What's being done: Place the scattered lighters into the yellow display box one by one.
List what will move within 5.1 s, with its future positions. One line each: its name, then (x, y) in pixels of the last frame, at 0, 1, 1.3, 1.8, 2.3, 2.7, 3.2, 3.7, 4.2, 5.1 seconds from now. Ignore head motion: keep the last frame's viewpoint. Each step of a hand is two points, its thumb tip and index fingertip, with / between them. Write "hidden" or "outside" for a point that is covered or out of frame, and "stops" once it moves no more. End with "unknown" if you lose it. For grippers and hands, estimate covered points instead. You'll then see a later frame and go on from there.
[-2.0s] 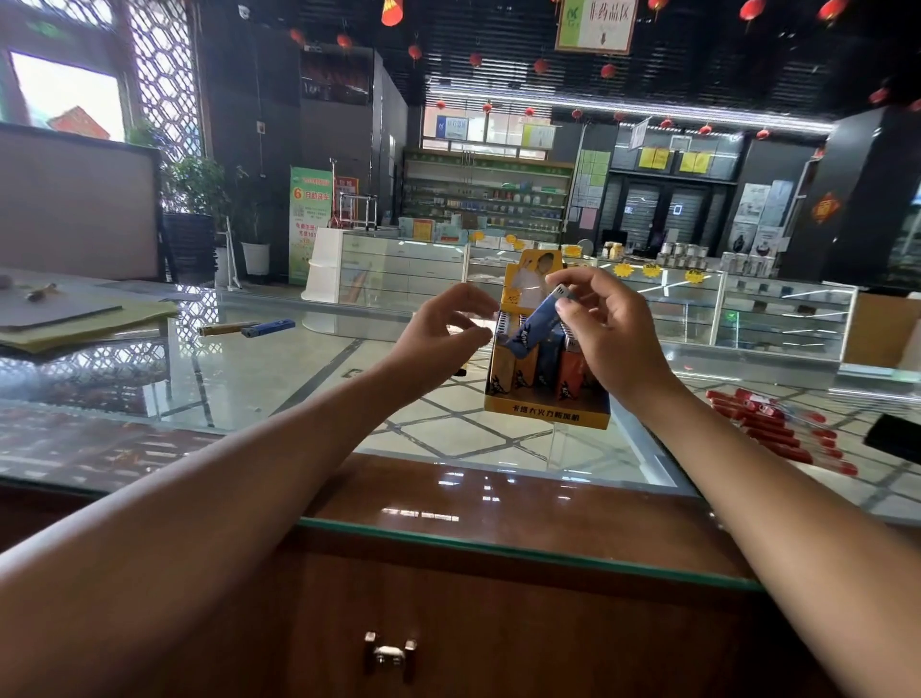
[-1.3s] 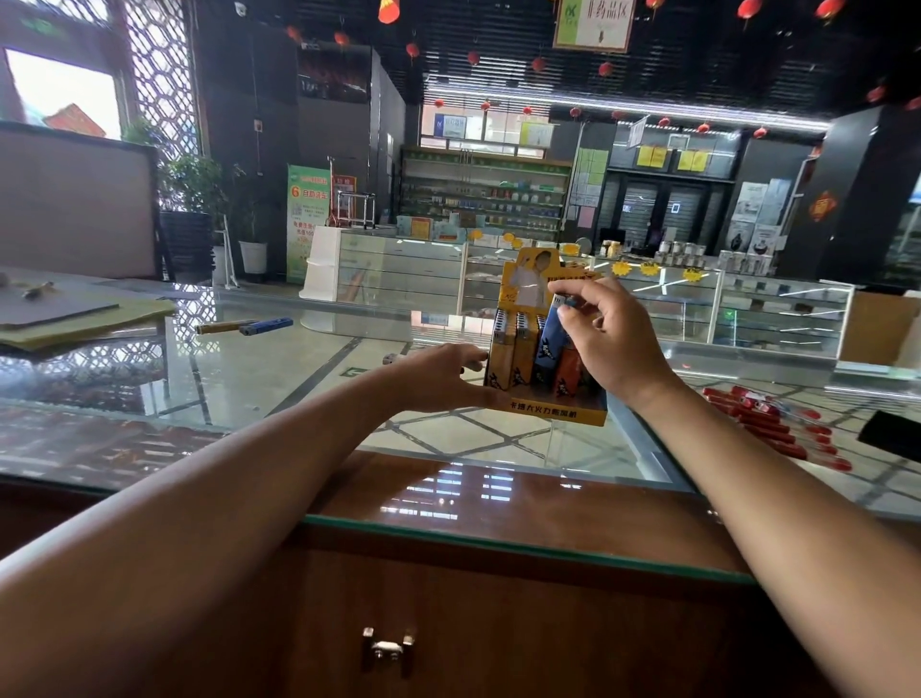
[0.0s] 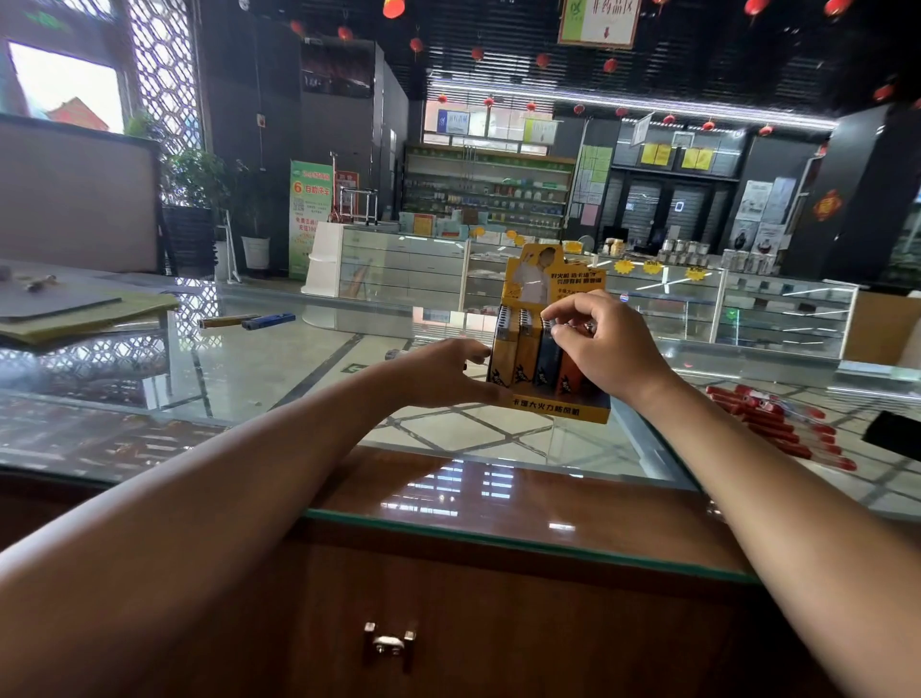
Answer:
blue lighter: hidden (406, 385) (406, 385) hidden hidden hidden (441, 383) (439, 370) (441, 362) (455, 318)
yellow lighter: hidden (453, 367) (453, 367) (453, 367) (453, 367) (453, 367) (449, 372) (459, 370) (452, 377) (471, 307)
left hand: (513, 394)/(510, 378) (400, 348)/(426, 345) (422, 377)/(424, 378) (445, 369)/(468, 358) (451, 368)/(469, 374) (467, 354)/(435, 380) (435, 395)/(436, 385) (434, 388)/(440, 379) (444, 380)/(442, 370) (497, 288)/(494, 302)
right hand: (557, 325)/(543, 318) (512, 356)/(508, 360) (512, 358)/(506, 361) (511, 358)/(504, 361) (510, 359)/(503, 361) (512, 359)/(505, 362) (512, 358)/(504, 360) (511, 357)/(506, 360) (511, 359)/(504, 363) (466, 374)/(505, 261)

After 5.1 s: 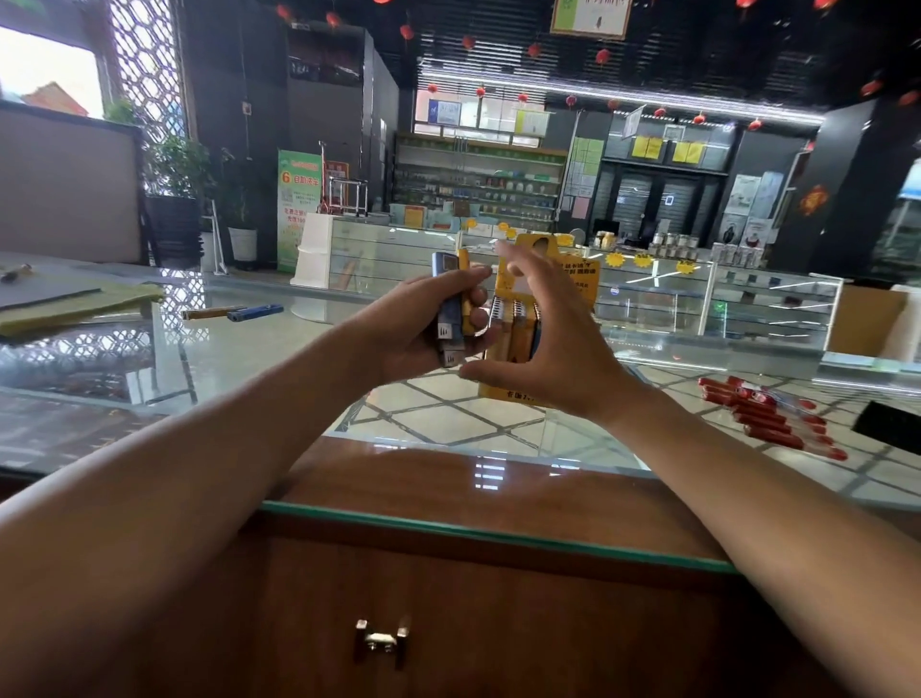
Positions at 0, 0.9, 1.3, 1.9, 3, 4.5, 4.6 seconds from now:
blue lighter: (449, 308) (486, 328) (470, 304) (452, 291) (456, 301) (467, 310) (470, 310)
yellow lighter: (466, 295) (503, 340) (499, 308) (504, 294) (538, 302) (520, 347) (519, 349)
white lighter: (439, 273) (450, 306) (455, 319) (435, 308) (439, 292) (452, 303) (454, 303)
left hand: (491, 278)/(488, 292) (520, 313)/(540, 328) (491, 280)/(512, 302) (477, 265)/(486, 287) (486, 293)/(478, 308) (485, 321)/(476, 327) (480, 328)/(484, 328)
right hand: (460, 366)/(499, 250) (469, 375)/(474, 271) (481, 348)/(501, 263) (508, 312)/(519, 293) (555, 283)/(547, 267) (533, 314)/(529, 306) (532, 307)/(527, 300)

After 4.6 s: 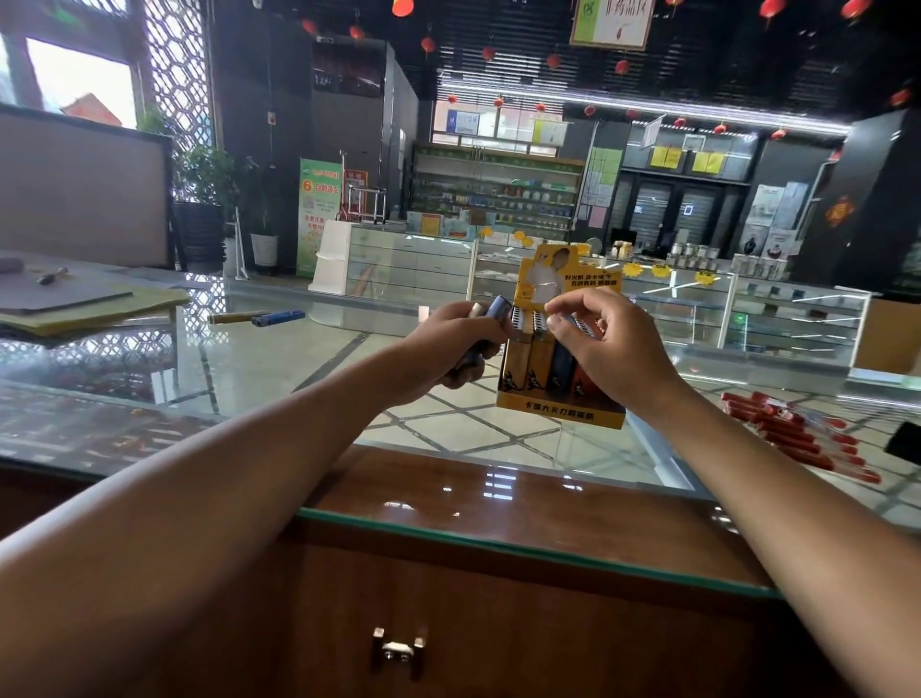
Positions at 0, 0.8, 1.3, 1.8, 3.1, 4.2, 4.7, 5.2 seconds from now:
blue lighter: (491, 319) (508, 355) (518, 342) (521, 318) (563, 360) stops
white lighter: (475, 312) (488, 331) (473, 307) (458, 315) (467, 326) (527, 304) (537, 299) (619, 309)
left hand: (500, 338)/(504, 338) (526, 342)/(512, 357) (511, 321)/(510, 325) (500, 301)/(502, 313) (485, 293)/(495, 327) (498, 297)/(510, 300) (500, 293)/(509, 308) (507, 338)/(510, 326)
right hand: (553, 318)/(548, 311) (536, 321)/(531, 318) (541, 317)/(536, 307) (527, 341)/(529, 307) (560, 329)/(564, 319) (565, 321)/(559, 303) (571, 298)/(572, 288) (625, 272)/(621, 262)

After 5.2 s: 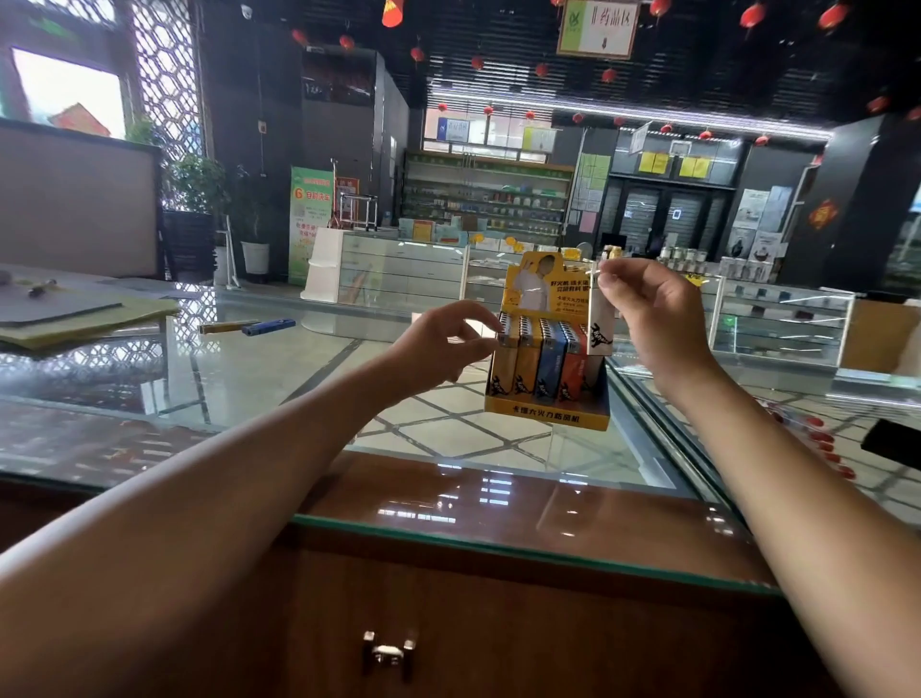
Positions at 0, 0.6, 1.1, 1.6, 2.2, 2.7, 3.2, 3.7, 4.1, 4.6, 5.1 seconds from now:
white lighter: (600, 314) (599, 335) (594, 365) (595, 367) hidden hidden hidden hidden hidden hidden hidden
blue lighter: (269, 327) (269, 327) (269, 327) (269, 327) (273, 326) (275, 326) (303, 334) (420, 383) (468, 414) (466, 404) (476, 334)
yellow lighter: (224, 327) (224, 327) (224, 327) (224, 327) (224, 327) hidden hidden hidden (443, 402) (439, 399) (434, 396)
left hand: (493, 344)/(496, 332) (491, 344)/(496, 331) (492, 346)/(497, 332) (471, 341)/(479, 328) (330, 343)/(323, 308) (324, 339)/(292, 330) (341, 351)/(316, 332) (425, 434)/(426, 388) (463, 418)/(448, 360) (447, 414)/(439, 392) (473, 343)/(475, 347)
right hand: (606, 278)/(602, 269) (610, 306)/(596, 302) (600, 325)/(587, 324) (600, 313)/(589, 313) (517, 363)/(517, 316) (515, 359)/(510, 320) (515, 360)/(512, 323) (518, 365)/(513, 329) (520, 363)/(513, 330) stops

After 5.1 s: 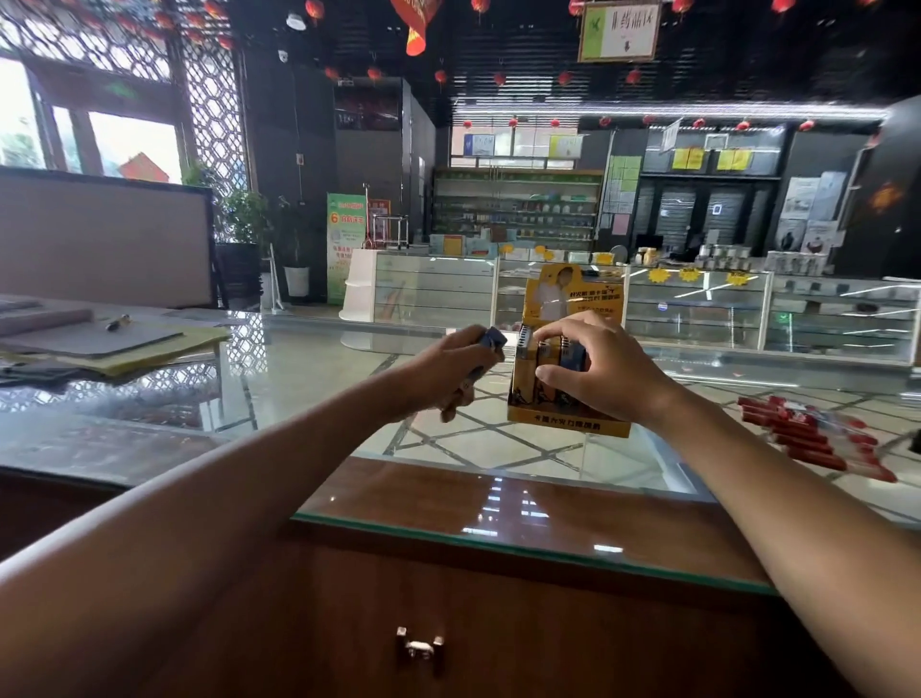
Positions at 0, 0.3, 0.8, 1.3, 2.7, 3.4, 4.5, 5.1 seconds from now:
blue lighter: (485, 350) (503, 353) (485, 342) (509, 393) (570, 375) (569, 375) (570, 377) (570, 385)
yellow lighter: (450, 407) (458, 397) (469, 380) (481, 363) (481, 359) (483, 360) hidden (486, 363)
left hand: (492, 357)/(495, 360) (520, 355)/(515, 363) (498, 338)/(491, 334) (519, 393)/(510, 359) (491, 361)/(502, 369) (491, 361)/(501, 370) (489, 360)/(503, 369) (489, 348)/(502, 332)
right hand: (537, 368)/(535, 338) (541, 324)/(528, 311) (519, 358)/(523, 346) (515, 354)/(516, 332) (569, 347)/(567, 341) (569, 346)/(570, 342) (572, 344)/(570, 343) (545, 354)/(540, 336)

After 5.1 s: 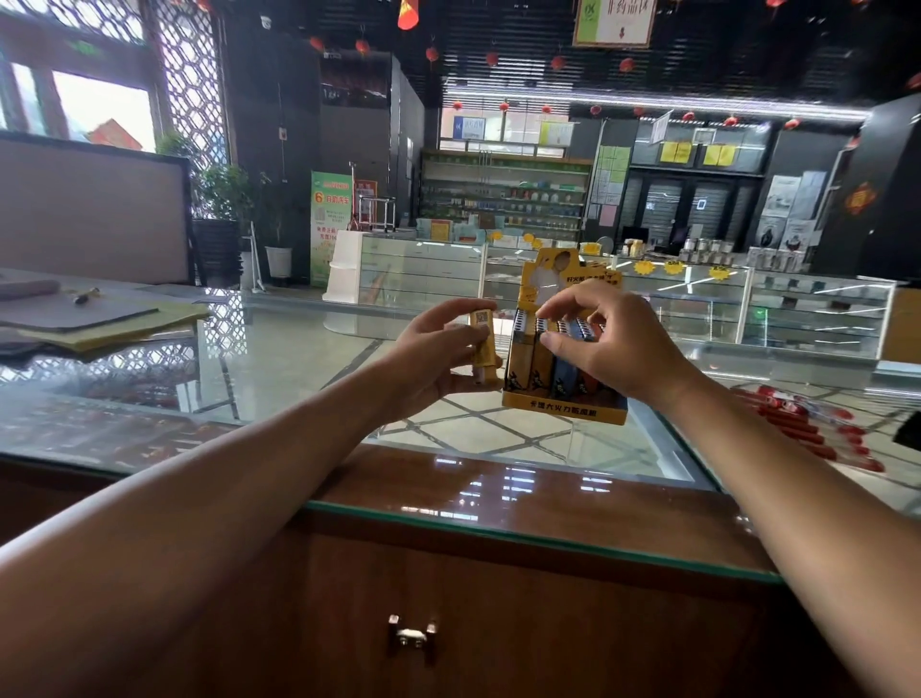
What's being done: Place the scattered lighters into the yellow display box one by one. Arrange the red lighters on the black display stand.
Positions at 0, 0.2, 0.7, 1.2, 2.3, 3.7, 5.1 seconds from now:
yellow lighter: (484, 347) (489, 340) (506, 338) (538, 352) (543, 359) (542, 363) hidden
left hand: (488, 331)/(501, 314) (481, 322)/(490, 317) (491, 333)/(498, 361) (501, 376)/(490, 365) (513, 394)/(491, 364) (521, 398)/(508, 381) (501, 386)/(498, 371)
right hand: (545, 339)/(541, 320) (508, 373)/(501, 338) (515, 340)/(517, 322) (538, 327)/(543, 311) (545, 332)/(548, 322) (584, 309)/(577, 314) (538, 363)/(634, 332)

